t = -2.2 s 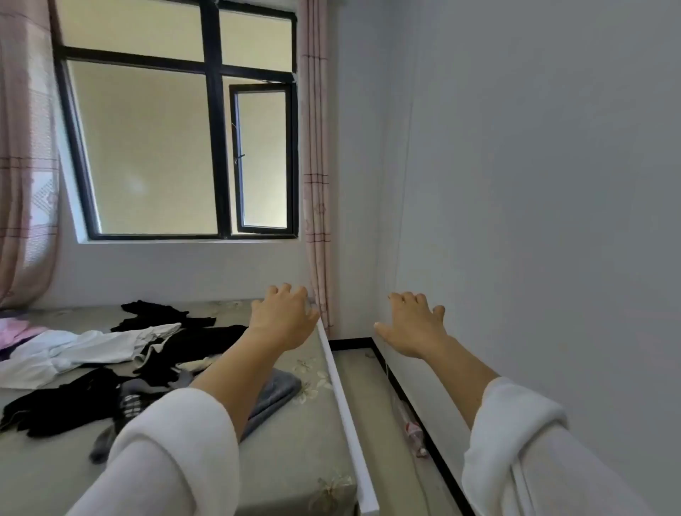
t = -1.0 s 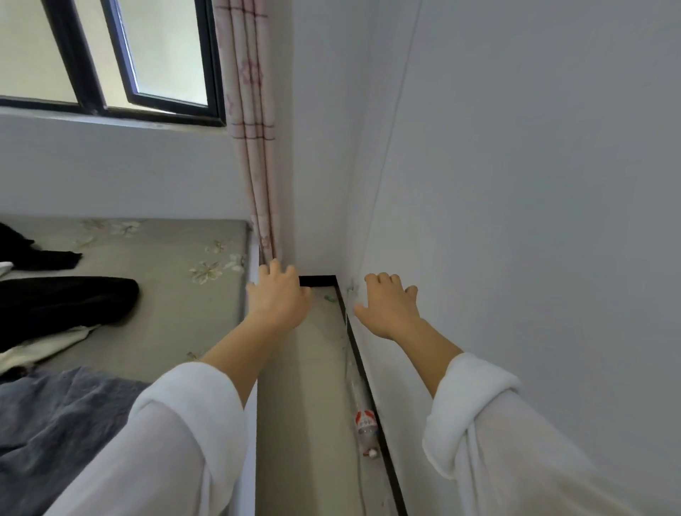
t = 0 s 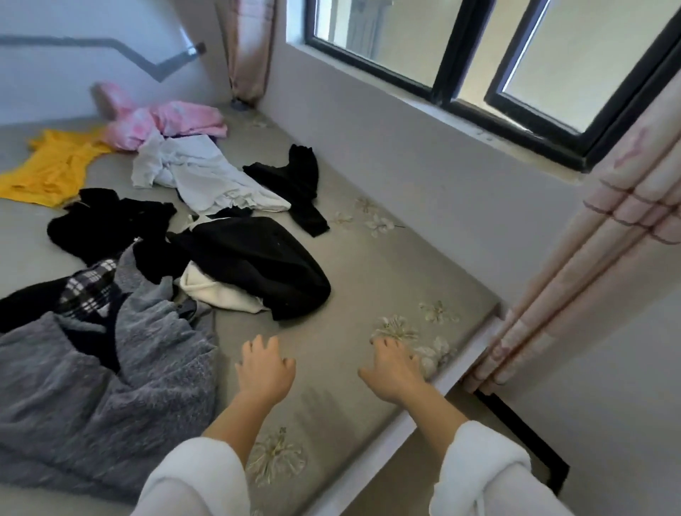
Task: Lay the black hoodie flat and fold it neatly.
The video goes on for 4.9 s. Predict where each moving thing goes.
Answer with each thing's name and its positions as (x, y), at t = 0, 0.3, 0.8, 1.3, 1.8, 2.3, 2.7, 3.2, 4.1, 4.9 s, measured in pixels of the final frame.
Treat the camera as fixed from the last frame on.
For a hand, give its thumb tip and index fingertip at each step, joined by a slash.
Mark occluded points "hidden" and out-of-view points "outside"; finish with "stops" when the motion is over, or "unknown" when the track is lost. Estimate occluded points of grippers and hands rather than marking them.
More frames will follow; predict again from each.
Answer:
black hoodie with cream hood: (253, 264) (253, 264) (256, 266) (268, 262) (328, 305) (330, 320) (337, 332) (356, 303) (347, 311) (341, 260)
left hand: (286, 354)/(276, 337) (293, 328)/(280, 324) (287, 283)/(279, 294) (298, 276)/(294, 274) (376, 348)/(374, 353) (324, 360)/(315, 364) (322, 338)/(315, 342) (355, 353)/(347, 353) (322, 329)/(325, 333) (314, 250)/(318, 249)
right hand: (360, 364)/(371, 341) (359, 312)/(364, 295) (348, 301)/(344, 289) (327, 268)/(316, 266) (406, 298)/(398, 305) (356, 311)/(347, 293) (355, 323)/(361, 296) (404, 271)/(405, 271) (418, 327)/(421, 325) (423, 217)/(417, 216)

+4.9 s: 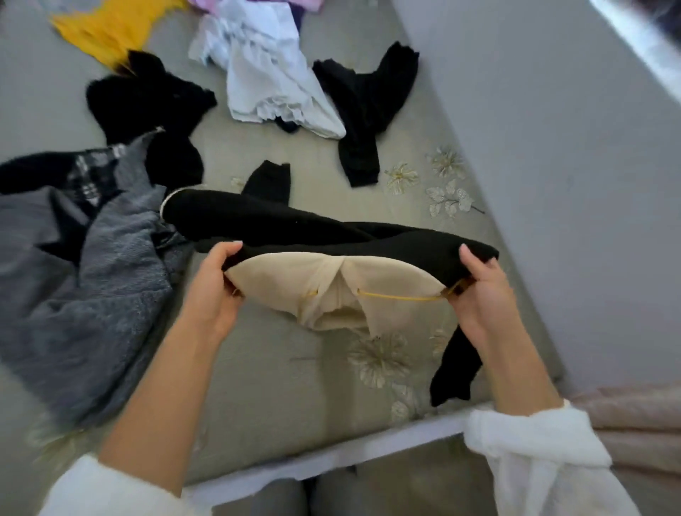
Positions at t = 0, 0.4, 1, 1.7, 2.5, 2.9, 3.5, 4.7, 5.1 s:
black hoodie with cream hood: (335, 247) (348, 235) (283, 183) (296, 268) (299, 279) (300, 280) (298, 259) (304, 286) (308, 281)
left hand: (241, 245)/(249, 245) (61, 203)/(88, 175) outside (211, 361)/(215, 365) (291, 397)/(286, 407) (282, 382)/(288, 387) (275, 365)/(271, 332) (258, 311)/(254, 304) (354, 321)/(332, 296)
right hand: (458, 249)/(452, 241) (584, 139)/(575, 149) outside (393, 307)/(400, 308) (361, 368)/(359, 374) (373, 361)/(369, 369) (365, 349)/(358, 315) (340, 289)/(344, 284) (437, 277)/(443, 271)

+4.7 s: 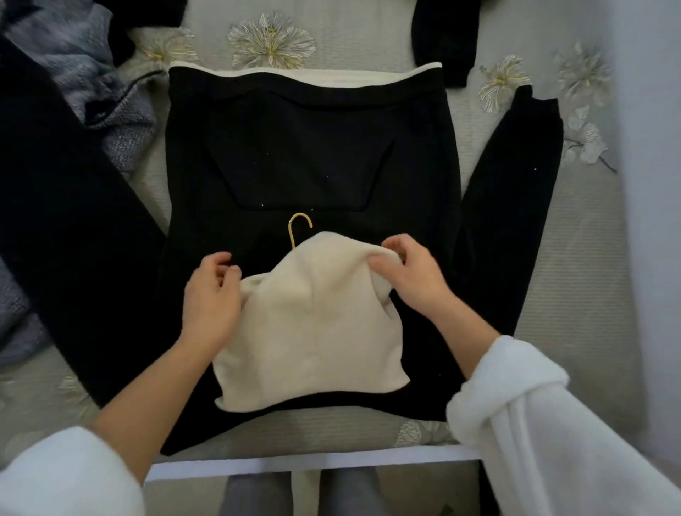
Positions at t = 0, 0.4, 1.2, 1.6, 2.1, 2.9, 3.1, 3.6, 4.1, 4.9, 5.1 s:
black hoodie with cream hood: (314, 239) (321, 233) (357, 245) (357, 254) (334, 254) (324, 248) (319, 250) (296, 255) (277, 265) (290, 263) (319, 253)
left hand: (234, 265)/(231, 250) (378, 304)/(353, 260) (433, 343)/(424, 299) (456, 391)/(467, 347) (458, 417)/(458, 385) (367, 304)/(338, 256) (350, 296)/(332, 265) (94, 350)/(50, 350) outside (68, 207)/(56, 184) (332, 268)/(333, 239)
right hand: (369, 256)/(377, 248) (526, 268)/(537, 259) (581, 350)/(566, 344) (664, 308)/(622, 285) (398, 266)/(388, 234) (398, 334)/(402, 280) (394, 316)/(399, 274) (226, 361)/(229, 303) (222, 376)/(231, 312) (289, 310)/(307, 282) (371, 284)/(374, 269)

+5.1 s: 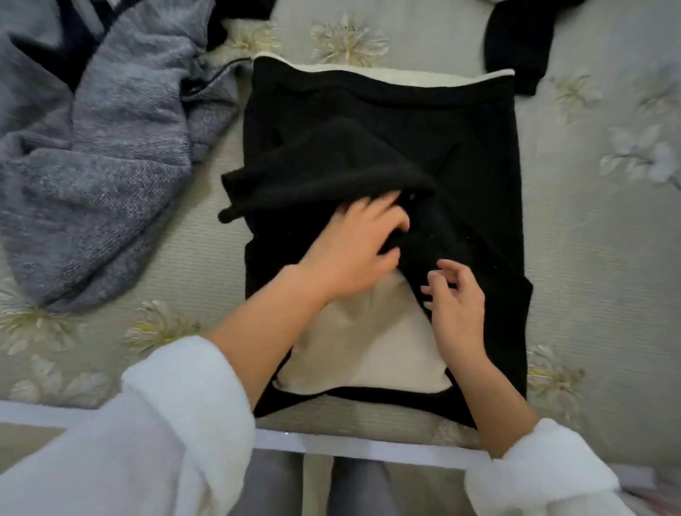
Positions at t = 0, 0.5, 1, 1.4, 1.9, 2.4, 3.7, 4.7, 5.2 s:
black hoodie with cream hood: (385, 234) (394, 231) (392, 234) (395, 231) (391, 239) (385, 238) (383, 299) (368, 276) (368, 276)
left hand: (401, 248)/(403, 221) (340, 295)/(324, 261) (350, 293)/(321, 262) (331, 308)/(299, 276) (321, 333)/(283, 304) (293, 393)/(343, 342) (283, 235)/(283, 235) (341, 231)/(339, 198) (311, 249)/(305, 215)
right hand: (432, 271)/(435, 258) (397, 254)/(403, 198) (474, 193)/(467, 193) (465, 195)/(497, 174) (398, 300)/(397, 252) (430, 423)/(438, 351) (477, 238)/(481, 225) (402, 245)/(411, 208) (457, 256)/(452, 226)

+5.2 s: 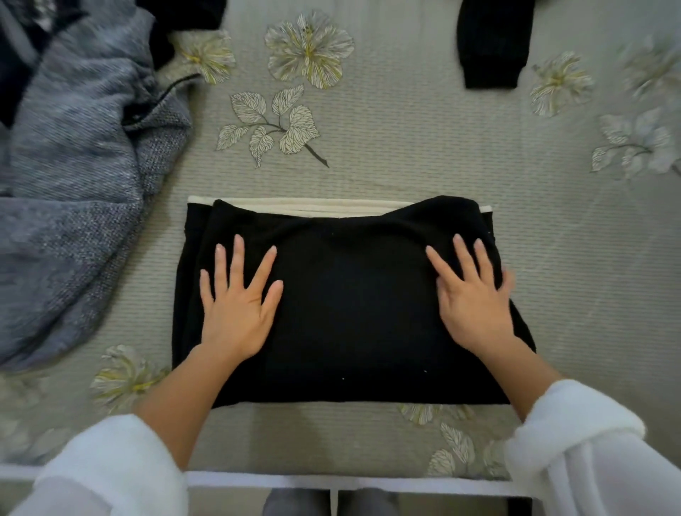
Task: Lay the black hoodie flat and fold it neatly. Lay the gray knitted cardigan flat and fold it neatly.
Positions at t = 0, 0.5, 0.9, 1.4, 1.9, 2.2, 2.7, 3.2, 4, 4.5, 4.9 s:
black hoodie with cream hood: (346, 303) (348, 307) (440, 363) outside (618, 298) (612, 317) (607, 305) stops
gray knitted cardigan: (80, 181) (80, 181) (80, 181) (80, 181) (80, 181) (80, 181) (80, 181) (80, 181) outside outside outside
left hand: (278, 282)/(269, 244) (218, 305)/(198, 298) (366, 299)/(373, 274) outside (628, 356)/(643, 297) (610, 410)/(626, 348) (600, 382)/(615, 342) (348, 336)/(340, 305) outside outside outside
right hand: (438, 276)/(431, 243) (471, 309)/(480, 302) (551, 413)/(557, 400) outside outside/(672, 436) outside (623, 422)/(663, 404) (437, 349)/(453, 317) (91, 239)/(86, 195) outside (55, 224)/(131, 220)

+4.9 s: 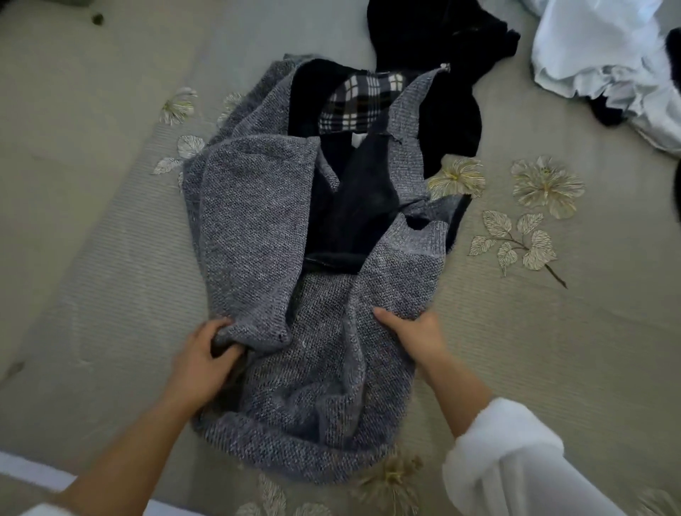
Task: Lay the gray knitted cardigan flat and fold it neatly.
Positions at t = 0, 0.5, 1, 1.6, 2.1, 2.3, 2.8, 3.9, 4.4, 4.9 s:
gray knitted cardigan: (319, 261) (450, 247) (599, 306) (576, 356) (532, 371) (514, 358) (534, 379) (567, 339) (548, 302) (547, 254)
left hand: (242, 346)/(234, 322) (395, 378)/(357, 393) (505, 361)/(471, 323) outside (407, 472)/(384, 448) (390, 433)/(348, 382) outside (510, 258)/(497, 237) (477, 203)/(452, 185) (518, 120)/(510, 91)
right hand: (368, 304)/(397, 304) (640, 254)/(643, 252) (582, 413)/(580, 372) (601, 488)/(574, 446) (634, 466)/(647, 469) (572, 451)/(567, 454) (657, 501)/outside (610, 309)/(619, 277) outside outside

